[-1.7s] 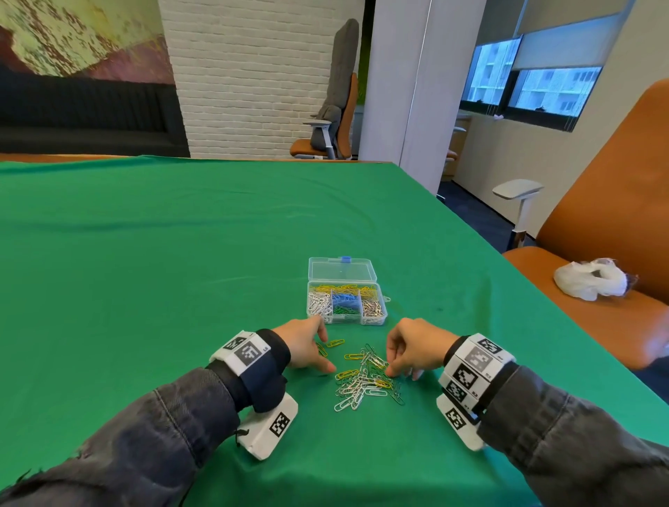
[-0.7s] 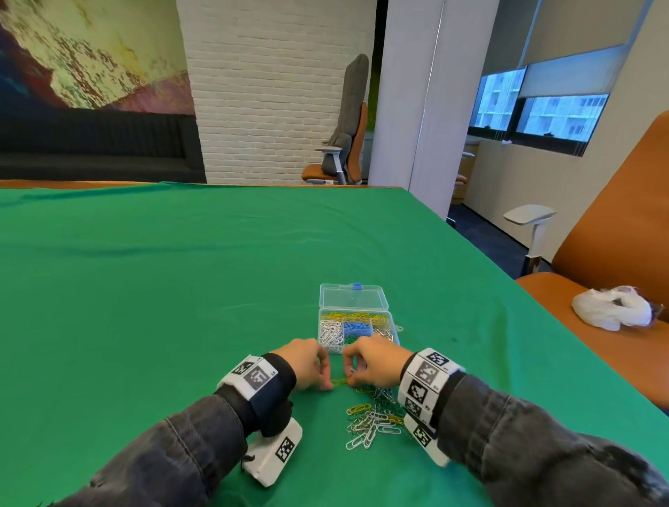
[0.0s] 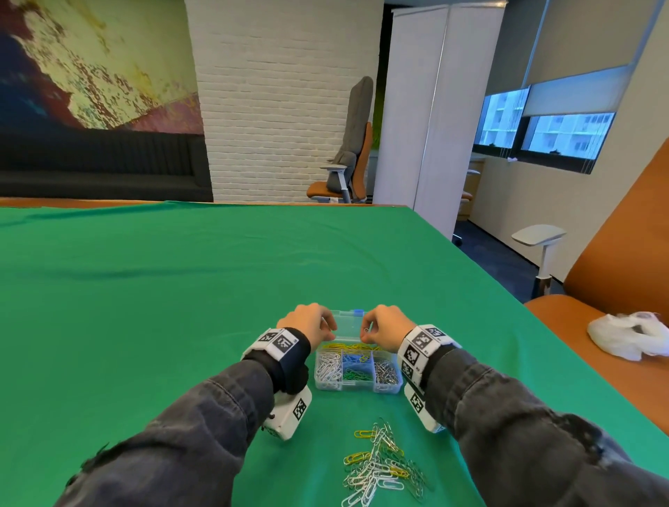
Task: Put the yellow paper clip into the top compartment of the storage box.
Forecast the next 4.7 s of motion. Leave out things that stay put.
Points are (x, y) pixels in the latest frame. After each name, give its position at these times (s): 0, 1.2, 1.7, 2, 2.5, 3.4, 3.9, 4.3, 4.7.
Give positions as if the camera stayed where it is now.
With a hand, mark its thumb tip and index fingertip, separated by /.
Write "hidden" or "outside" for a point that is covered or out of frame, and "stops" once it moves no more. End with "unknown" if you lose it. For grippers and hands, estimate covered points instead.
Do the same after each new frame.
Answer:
yellow paper clip: (356, 457) (356, 457) (356, 457) (356, 457) (356, 457) (358, 455) (360, 451) (357, 429) (335, 349)
left hand: (334, 334)/(335, 330) (344, 329)/(345, 327) (327, 361)/(321, 349) (353, 442)/(347, 412) (365, 442)/(360, 429) (357, 457)/(356, 441) (364, 449)/(362, 440) (358, 435)/(358, 423) (336, 351)/(330, 343)
right hand: (361, 338)/(362, 339) (387, 345)/(389, 347) (339, 346)/(340, 344) (390, 415)/(397, 410) (397, 418)/(404, 417) (374, 431)/(377, 427) (380, 414)/(376, 413) (379, 415)/(374, 414) (377, 416)/(374, 419)

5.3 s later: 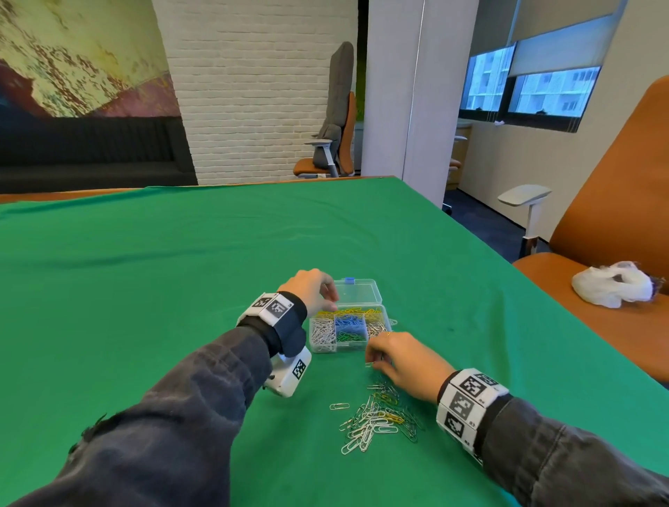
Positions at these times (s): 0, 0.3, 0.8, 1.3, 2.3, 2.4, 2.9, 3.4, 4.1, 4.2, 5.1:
green paper clip: hidden hidden hidden hidden hidden hidden hidden (373, 364) (374, 366) (373, 365) (372, 350)
left hand: (338, 308)/(336, 302) (356, 359)/(353, 350) (349, 379)/(345, 369) (372, 385)/(367, 376) (347, 408)/(340, 391) (347, 411)/(341, 394) (349, 395)/(347, 390) (357, 372)/(359, 363) (369, 371)/(365, 375) (368, 372)/(365, 376) (367, 359)/(366, 365)
right hand: (373, 358)/(366, 358) (380, 336)/(382, 330) (388, 340)/(380, 339) (383, 381)/(388, 377) (375, 383)/(380, 374) (373, 384)/(377, 377) (378, 371)/(383, 366) (379, 368)/(375, 362) (374, 356)/(375, 353) (375, 356)/(376, 351) (380, 345)/(381, 341)

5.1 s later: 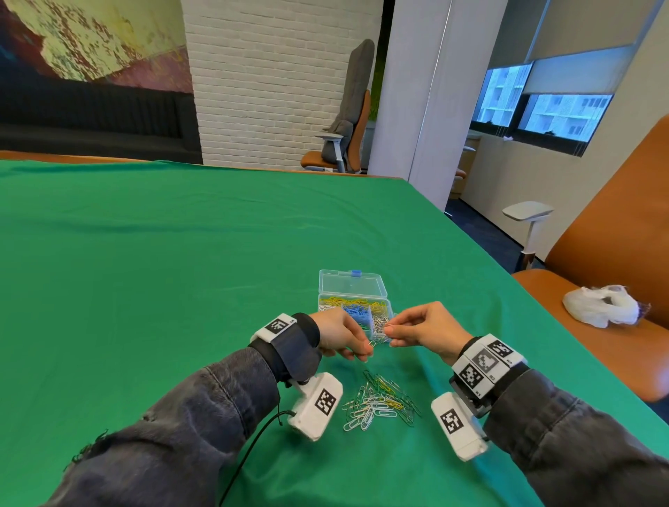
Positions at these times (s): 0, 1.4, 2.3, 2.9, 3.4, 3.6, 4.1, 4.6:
green paper clip: (378, 339) (363, 341) hidden hidden hidden hidden hidden hidden
left hand: (373, 346)/(372, 351) (362, 341)/(360, 323) (354, 364)/(349, 357) (368, 378)/(370, 360) (363, 379)/(361, 369) (365, 370)/(362, 359) (341, 343)/(336, 336) (339, 346)/(336, 338)
right hand: (386, 334)/(387, 330) (365, 344)/(367, 337) (360, 366)/(370, 357) (378, 384)/(380, 371) (372, 382)/(377, 372) (373, 371)/(379, 363) (364, 316)/(372, 311) (364, 324)/(364, 319)

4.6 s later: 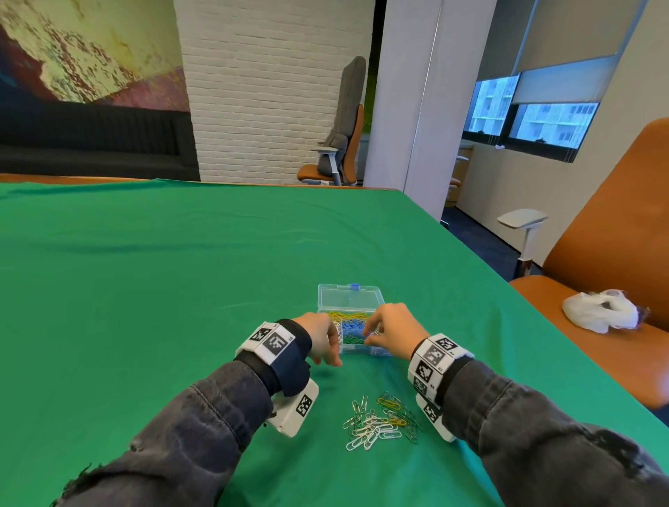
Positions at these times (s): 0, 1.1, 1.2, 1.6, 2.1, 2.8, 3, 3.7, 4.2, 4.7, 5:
left hand: (340, 362)/(337, 354) (359, 401)/(349, 382) (353, 423)/(339, 397) (336, 391)/(331, 374) (358, 396)/(355, 384) (352, 405)/(333, 382) (346, 398)/(339, 387) (343, 368)/(341, 364) (353, 324)/(355, 326) (366, 341)/(367, 334) (398, 407)/(383, 385)
right hand: (364, 339)/(364, 334) (408, 429)/(416, 410) (413, 444)/(421, 423) (409, 405)/(415, 394) (402, 405)/(412, 397) (382, 352)/(383, 349) (370, 332)/(369, 330) (385, 368)/(384, 369) (406, 341)/(408, 348) (403, 344)/(404, 350) (402, 355)/(408, 362)

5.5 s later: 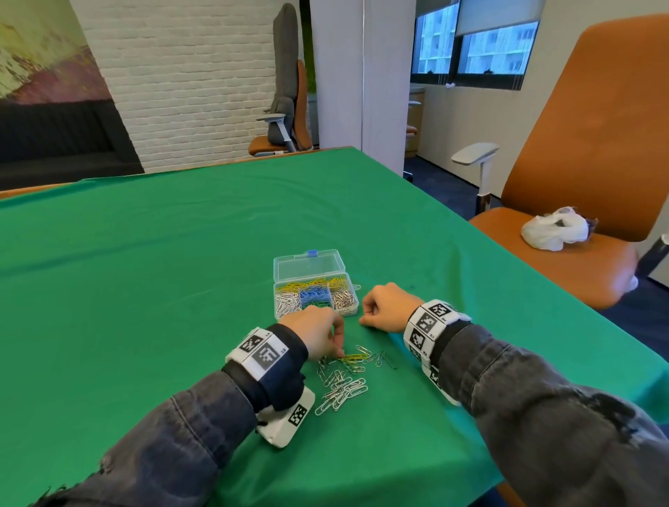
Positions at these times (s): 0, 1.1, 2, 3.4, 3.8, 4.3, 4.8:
left hand: (344, 352)/(341, 346) (351, 372)/(347, 362) (386, 352)/(385, 348) (337, 307)/(329, 302) (325, 294)/(317, 294) (319, 290)/(317, 291) (309, 299)/(309, 294)
right hand: (361, 318)/(372, 321) (360, 317)/(372, 319) (373, 317)/(372, 322) (365, 301)/(383, 311) (365, 302)/(381, 312) stops

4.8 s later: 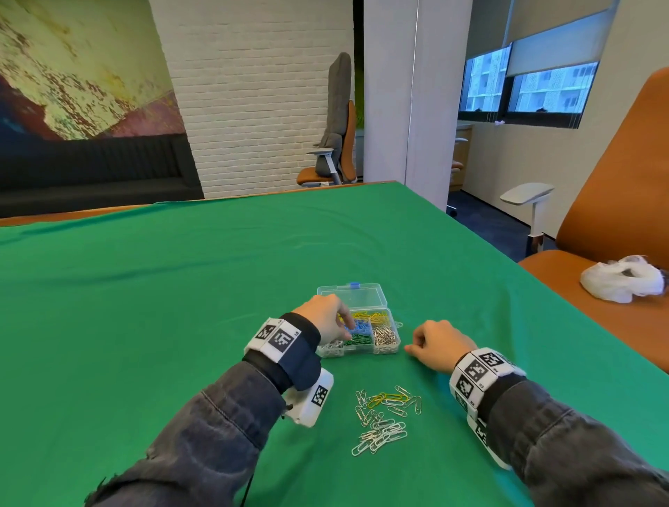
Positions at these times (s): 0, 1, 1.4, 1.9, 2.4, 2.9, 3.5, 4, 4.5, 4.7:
small bunch of yellow paper clips: (387, 398) (387, 398) (387, 398) (387, 398) (387, 398) (387, 398) (395, 396) (400, 396) (401, 397) (393, 381)
left hand: (351, 332)/(351, 327) (353, 334)/(350, 334) (355, 331)/(349, 329) (376, 320)/(365, 316) (371, 360)/(361, 352) (383, 395)/(379, 389) (387, 387)/(385, 378) (398, 389)/(397, 382) (396, 397)/(395, 389) (394, 380)/(393, 374)

